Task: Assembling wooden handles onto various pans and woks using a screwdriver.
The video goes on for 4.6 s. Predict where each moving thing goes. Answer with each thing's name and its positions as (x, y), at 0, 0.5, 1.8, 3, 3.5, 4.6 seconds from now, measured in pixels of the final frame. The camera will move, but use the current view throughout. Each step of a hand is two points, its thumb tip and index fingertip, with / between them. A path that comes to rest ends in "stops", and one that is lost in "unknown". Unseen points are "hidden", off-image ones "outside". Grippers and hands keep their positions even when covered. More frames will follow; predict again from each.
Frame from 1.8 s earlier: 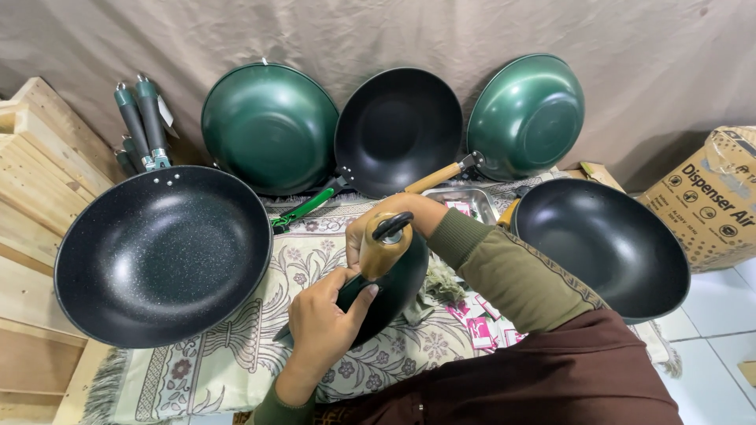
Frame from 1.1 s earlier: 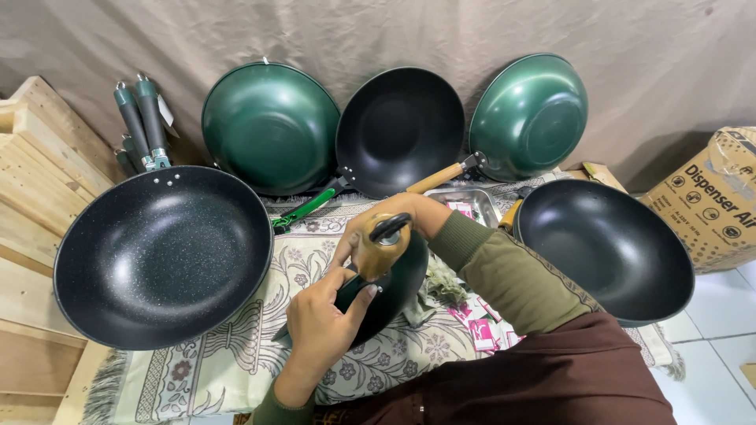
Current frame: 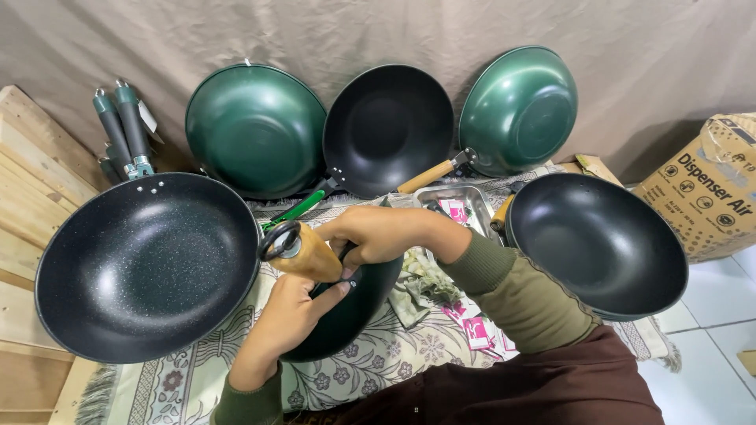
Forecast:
dark green wok with black interior: (352, 301) (335, 268) (321, 257) (323, 269) stops
wooden pan handle with black hanging loop: (307, 255) (244, 252) (235, 223) (259, 214) (261, 216) (268, 216)
left hand: (340, 291)/(343, 282) (320, 269)/(319, 261) (309, 257)/(310, 260) (320, 245)/(310, 277) (319, 248)/(315, 272) (323, 251)/(319, 274)
right hand: (357, 267)/(315, 257) (352, 171)/(349, 159) (402, 239)/(400, 224) (322, 242)/(326, 246) (326, 241)/(327, 245) (329, 243)/(337, 245)

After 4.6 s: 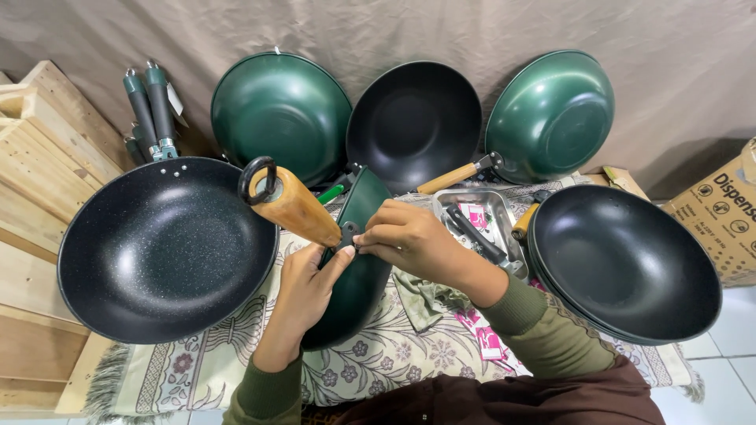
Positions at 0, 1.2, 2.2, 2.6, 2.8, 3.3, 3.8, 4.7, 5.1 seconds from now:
wooden pan handle with black hanging loop: (297, 209) (281, 203) (287, 205) (288, 206) (289, 207) (282, 206) (286, 206) (278, 207) (272, 206)
left hand: (349, 249)/(344, 271) (345, 244)/(339, 271) (349, 246)/(342, 273) (348, 246)/(343, 273) (348, 250)/(342, 273) (348, 248)/(338, 276) (349, 247)/(342, 273) (337, 243)/(333, 273) (334, 243)/(332, 270)
right hand: (358, 241)/(366, 244) (359, 251)/(359, 242) (362, 241)/(354, 239) (353, 249)/(353, 236) (355, 244)/(360, 243) (353, 246)/(361, 244) (357, 245)/(359, 245) (355, 247)/(355, 246) (352, 253)/(351, 247)

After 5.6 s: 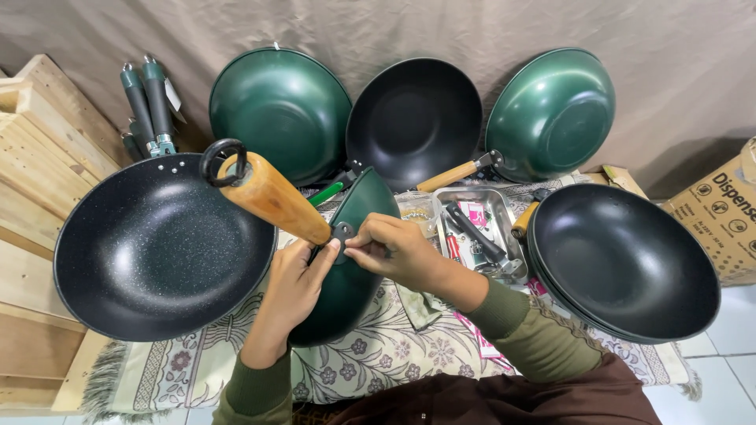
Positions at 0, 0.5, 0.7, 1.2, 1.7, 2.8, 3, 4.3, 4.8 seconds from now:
dark green wok with black interior: (346, 269) (356, 281) (359, 286) (360, 276) (363, 275) (361, 280) (366, 278) (357, 285) (358, 285)
wooden pan handle with black hanging loop: (273, 199) (302, 224) (308, 234) (308, 222) (318, 213) (282, 320) (285, 367) (323, 230) (326, 233)
left hand: (339, 240)/(338, 265) (344, 264)/(341, 280) (343, 269)/(344, 281) (348, 250)/(340, 254) (345, 249)/(335, 247) (333, 300)/(330, 294) (356, 312)/(350, 263) (353, 263)/(332, 237) (358, 268)/(339, 250)
right hand: (349, 250)/(354, 247) (363, 219)/(348, 204) (362, 227)/(363, 230) (361, 220)/(369, 228) (359, 221)/(369, 229) (365, 231)/(372, 237) stops

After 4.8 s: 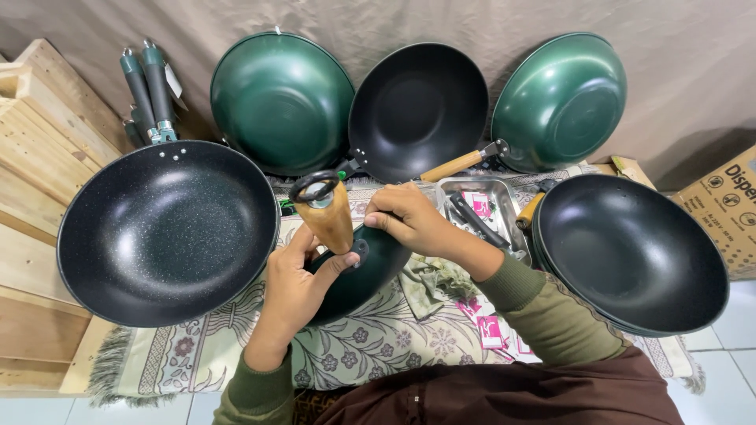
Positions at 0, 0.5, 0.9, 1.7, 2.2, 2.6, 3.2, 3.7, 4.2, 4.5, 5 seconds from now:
dark green wok with black interior: (360, 272) (360, 273) (360, 273) (351, 273) (352, 264) (356, 254) (357, 233) (354, 224) stops
wooden pan handle with black hanging loop: (328, 218) (337, 222) (325, 231) (335, 223) (323, 224) (315, 224) (299, 226) (302, 234) (320, 242) stops
left hand: (360, 254)/(341, 236) (362, 257)/(342, 227) (345, 258)/(345, 259) (344, 254)/(344, 254) (341, 253)/(341, 250) (334, 251)/(334, 243) (327, 247)/(319, 241) (325, 245)/(322, 243) (331, 243)/(325, 243) stops
right hand: (363, 218)/(372, 226) (357, 246)/(359, 234) (355, 249)/(357, 234) (349, 267)/(358, 265) (351, 262)/(351, 260) (362, 237)/(365, 231) (414, 195)/(408, 193) (414, 197)/(413, 196) (412, 199)/(413, 199) (411, 203)/(411, 203) (411, 204)/(410, 208)

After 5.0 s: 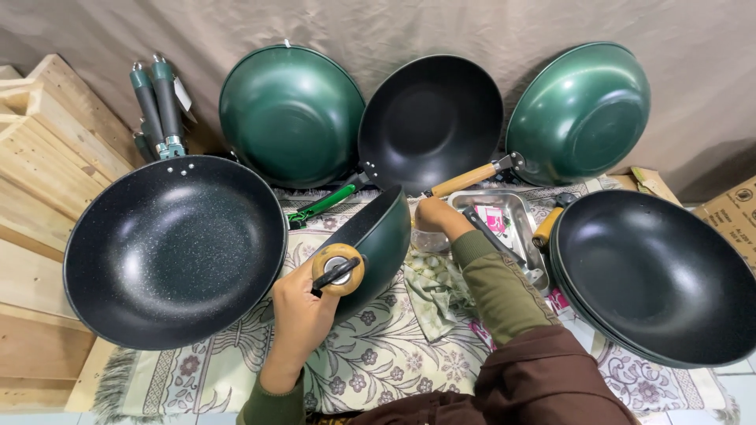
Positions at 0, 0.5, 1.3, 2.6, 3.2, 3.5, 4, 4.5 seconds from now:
dark green wok with black interior: (370, 250) (370, 252) (367, 262) (357, 272) (356, 271) (346, 262) (362, 247) (362, 244)
wooden pan handle with black hanging loop: (339, 268) (346, 269) (363, 271) (379, 274) (367, 272) (380, 279) (373, 272) (342, 264)
left hand: (348, 272)/(342, 266) (354, 274)/(344, 257) (356, 270)/(356, 266) (361, 278)/(362, 269) (361, 273)/(359, 267) (366, 279)/(366, 269) (370, 268)/(372, 262) (354, 260)/(351, 287)
right hand: (424, 220)/(423, 224) (427, 221)/(424, 224) (372, 190)/(368, 176) (371, 255)/(348, 258) (378, 252)/(335, 244) (383, 254)/(353, 244) (407, 189)/(405, 176) (433, 238)/(436, 227)

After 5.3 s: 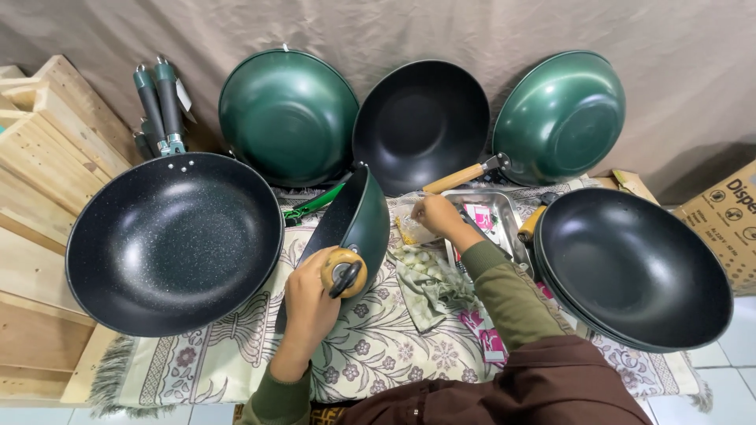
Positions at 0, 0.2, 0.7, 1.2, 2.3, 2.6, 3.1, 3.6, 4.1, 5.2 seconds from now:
wooden pan handle with black hanging loop: (344, 272) (345, 276) (347, 270) (348, 271) (365, 262) (370, 261) (368, 259) (371, 255) (368, 239) (371, 217)
left hand: (344, 259)/(352, 264) (342, 256)/(354, 259) (343, 256)/(349, 252) (345, 267)/(344, 250) (349, 252)/(358, 249) (351, 252)/(358, 250) (348, 250)/(357, 249) (352, 251)/(360, 248) (352, 245)/(361, 243) (350, 241)/(357, 249)
right hand: (418, 218)/(415, 218) (417, 224)/(415, 225) (417, 227)/(418, 218) (414, 225)/(409, 225) (395, 198)/(399, 193) (358, 256)/(370, 246) (360, 252)/(370, 248) (361, 259)/(367, 235) (367, 238)/(377, 240) (370, 230)/(375, 226)

